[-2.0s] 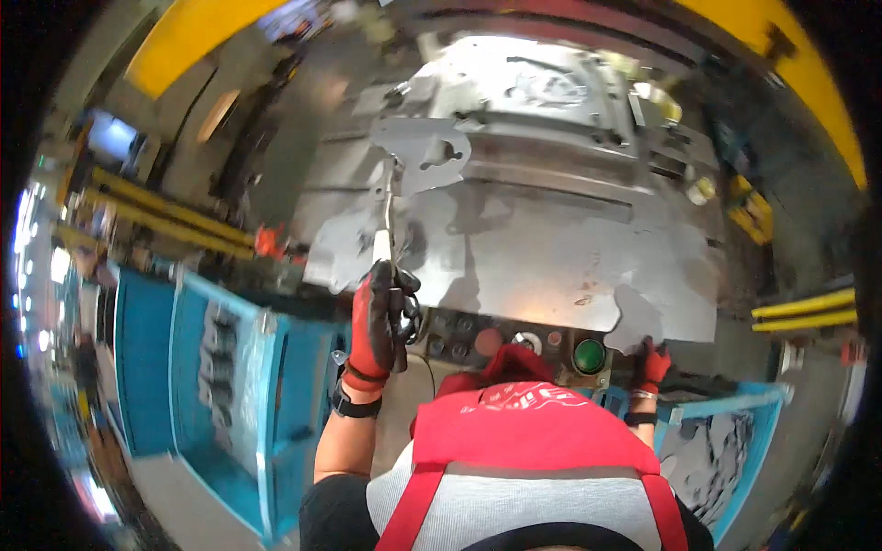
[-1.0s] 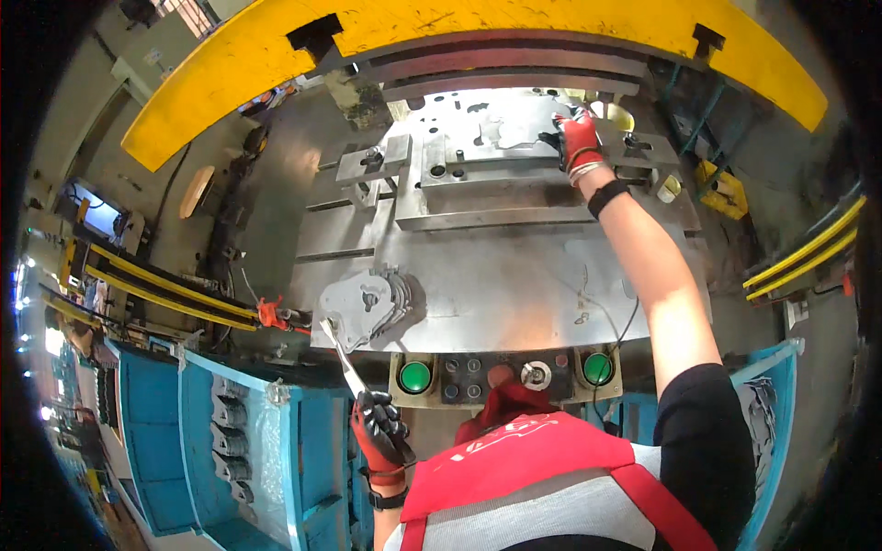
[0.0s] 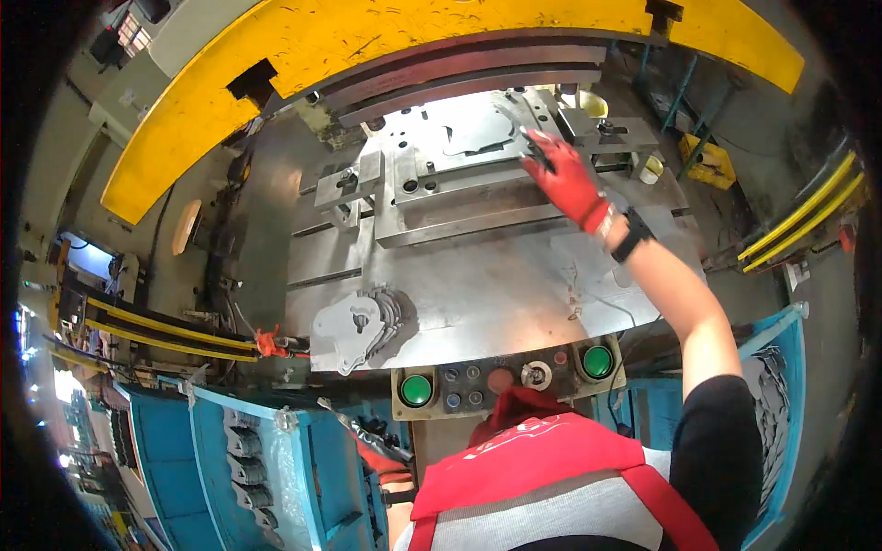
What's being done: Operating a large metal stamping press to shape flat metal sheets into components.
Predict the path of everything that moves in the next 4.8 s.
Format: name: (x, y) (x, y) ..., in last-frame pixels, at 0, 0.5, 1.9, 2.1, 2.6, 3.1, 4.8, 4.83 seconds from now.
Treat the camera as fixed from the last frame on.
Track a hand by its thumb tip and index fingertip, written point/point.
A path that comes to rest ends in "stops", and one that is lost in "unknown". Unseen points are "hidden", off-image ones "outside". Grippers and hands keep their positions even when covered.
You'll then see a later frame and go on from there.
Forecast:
long metal pliers: (361, 431) (367, 473) (476, 155) (474, 153) (348, 340) (393, 402) (385, 336) (399, 323)
left hand: (354, 427)/(367, 424) (362, 473)/(383, 466) (489, 171)/(459, 182) (462, 153)/(476, 181) (398, 366)/(385, 359) (414, 386)/(399, 404) (391, 374)/(415, 365) (406, 352)/(431, 347)
right hand: (527, 163)/(531, 132) (478, 130)/(490, 115) (630, 336)/(629, 330) (625, 338)/(623, 332) (642, 350)/(640, 342) (551, 312)/(558, 298) (602, 360)/(617, 349) (601, 360)/(616, 350)

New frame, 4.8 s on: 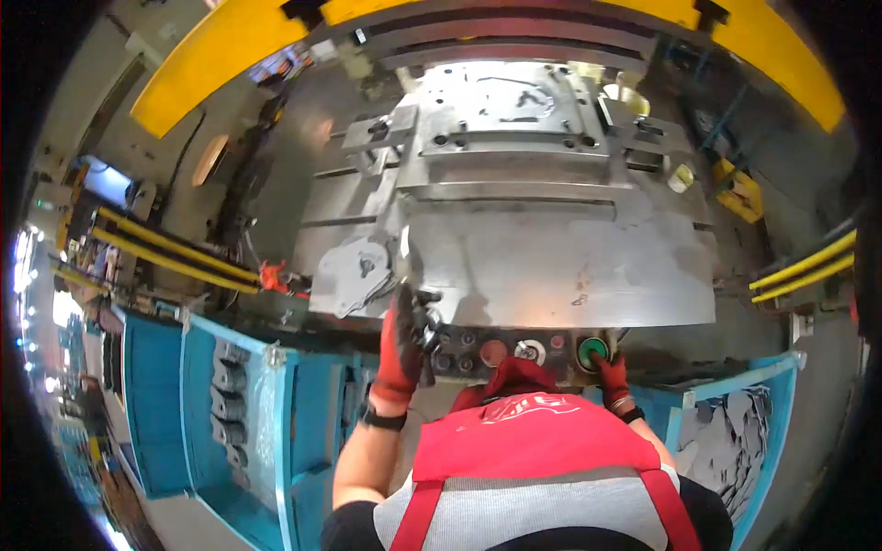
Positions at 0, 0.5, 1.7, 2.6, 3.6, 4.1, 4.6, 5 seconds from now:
long metal pliers: (405, 269) (509, 146) (320, 328) (278, 299) (426, 311) (424, 311) (392, 336) (369, 341)
flat gray metal plate: (513, 101) (519, 100) (366, 242) stops
flat gray metal plate: (611, 249) (611, 249) (611, 249) (611, 249) (645, 304) (622, 296) (531, 97) (521, 100)
left hand: (406, 298)/(432, 299) (500, 136)/(521, 164) (324, 329)/(344, 320) (309, 321)/(294, 295) (425, 334)/(445, 346) (421, 338)/(445, 350) (395, 356)/(418, 366) (376, 365)/(401, 373)
right hand: (596, 355)/(613, 348) (609, 369)/(613, 363) (444, 263)/(454, 234) (499, 277)/(509, 253) (629, 325)/(677, 322) (661, 296)/(665, 299) (558, 102)/(566, 83) (541, 100)/(553, 89)

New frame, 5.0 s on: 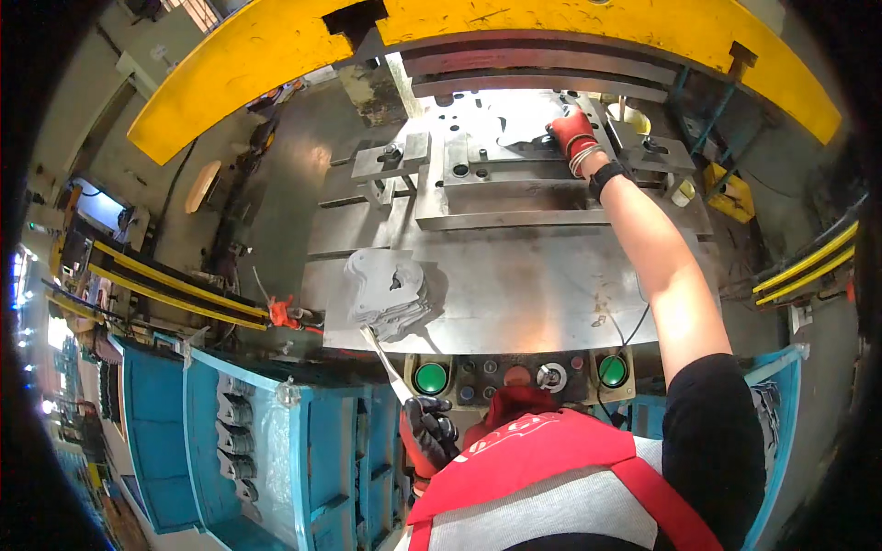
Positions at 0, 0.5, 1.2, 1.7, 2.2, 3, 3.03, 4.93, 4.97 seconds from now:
long metal pliers: (395, 382) (350, 398) (389, 385) (389, 384) (347, 404) (507, 165) (503, 164) (347, 395) (346, 392)
flat gray metal plate: (524, 124) (522, 127) (522, 127) (522, 127) (522, 127) (524, 120) (519, 119) (379, 278) (379, 278)
flat gray metal plate: hidden (671, 269) (671, 269) (671, 269) (677, 284) (672, 292) (674, 294) (518, 121) (520, 121)
left hand: (406, 406)/(431, 411) (370, 411)/(372, 404) (417, 385)/(399, 385) (420, 382)/(400, 381) (362, 414)/(359, 403) (496, 172)/(514, 201) (494, 176)/(514, 207) (357, 414)/(378, 417) (358, 411)/(378, 413)
right hand: (545, 124)/(555, 112) (583, 221)/(584, 200) (600, 375)/(633, 363) (599, 375)/(633, 365) (658, 296)/(669, 278) (655, 319)/(695, 299) (658, 320)/(704, 299) (538, 124)/(561, 110) (544, 124)/(563, 113)

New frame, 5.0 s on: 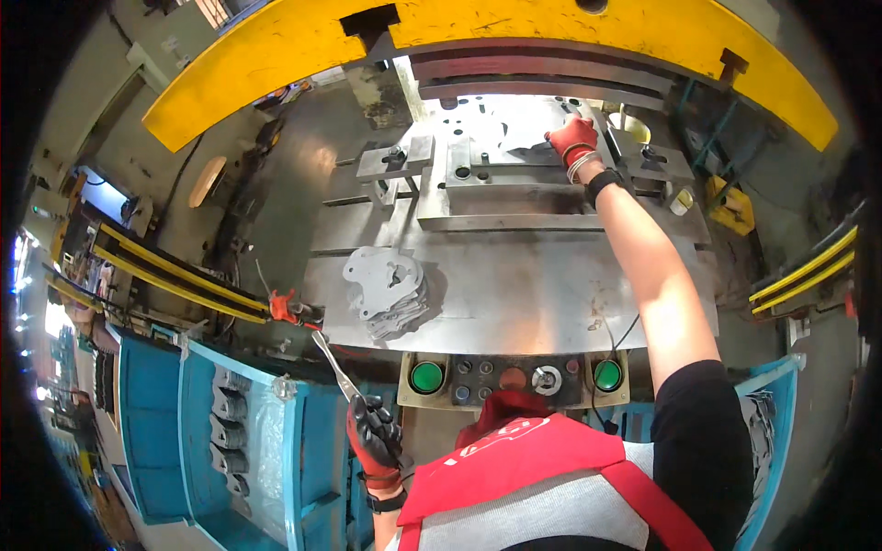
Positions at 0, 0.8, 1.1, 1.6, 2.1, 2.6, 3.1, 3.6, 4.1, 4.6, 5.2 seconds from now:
long metal pliers: (345, 383) (386, 380) (387, 379) (388, 377) (355, 418) (395, 326) (519, 167) (525, 165) (471, 245) (384, 334) (345, 371)
flat gray metal plate: (526, 127) (530, 132) (530, 132) (530, 132) (530, 132) (530, 132) (530, 132) (531, 131) (488, 178) (383, 273) (383, 273)
flat gray metal plate: (666, 246) (666, 246) (666, 246) (666, 246) (660, 257) (669, 304) (673, 340) (674, 328) (659, 310) (595, 180) (528, 128)
left hand: (355, 402)/(376, 405) (419, 381)/(399, 383) (419, 380)/(397, 385) (413, 383)/(393, 386) (362, 414)/(361, 406) (413, 358)/(424, 336) (509, 174)/(526, 202) (523, 154)/(533, 189) (465, 270)/(484, 296) (389, 353)/(401, 364) (355, 387)/(373, 397)
right hand: (549, 131)/(568, 121) (603, 379)/(621, 372) (602, 380)/(626, 373) (600, 380)/(624, 373) (634, 254)/(648, 235) (647, 332)/(675, 318) (679, 358)/(688, 354) (692, 347)/(696, 340) (688, 320)/(691, 303) (635, 188)/(634, 175) (545, 123)/(567, 116)

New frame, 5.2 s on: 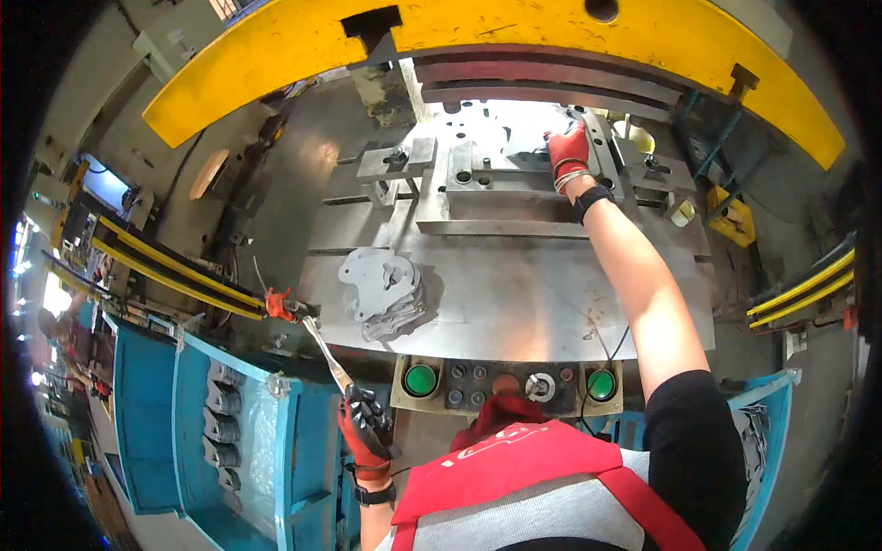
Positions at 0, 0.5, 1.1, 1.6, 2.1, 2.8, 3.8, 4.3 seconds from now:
long metal pliers: (338, 372) (333, 382) (381, 379) (380, 381) (354, 394) (529, 181) (387, 333) (435, 421)
flat gray metal plate: (531, 132) (530, 138) (530, 138) (530, 138) (530, 138) (530, 138) (375, 270) (369, 274)
left hand: (347, 389)/(365, 399) (343, 388)/(356, 390) (415, 385)/(391, 388) (415, 385)/(388, 390) (363, 400)/(371, 398) (508, 176)/(526, 202) (387, 351)/(404, 360) (496, 342)/(491, 336)
right hand: (548, 128)/(570, 122) (576, 200)/(577, 183) (599, 390)/(613, 386) (599, 389)/(615, 384) (618, 386)/(620, 386) (653, 374)/(656, 366) (601, 346)/(601, 334) (618, 341)/(615, 330)

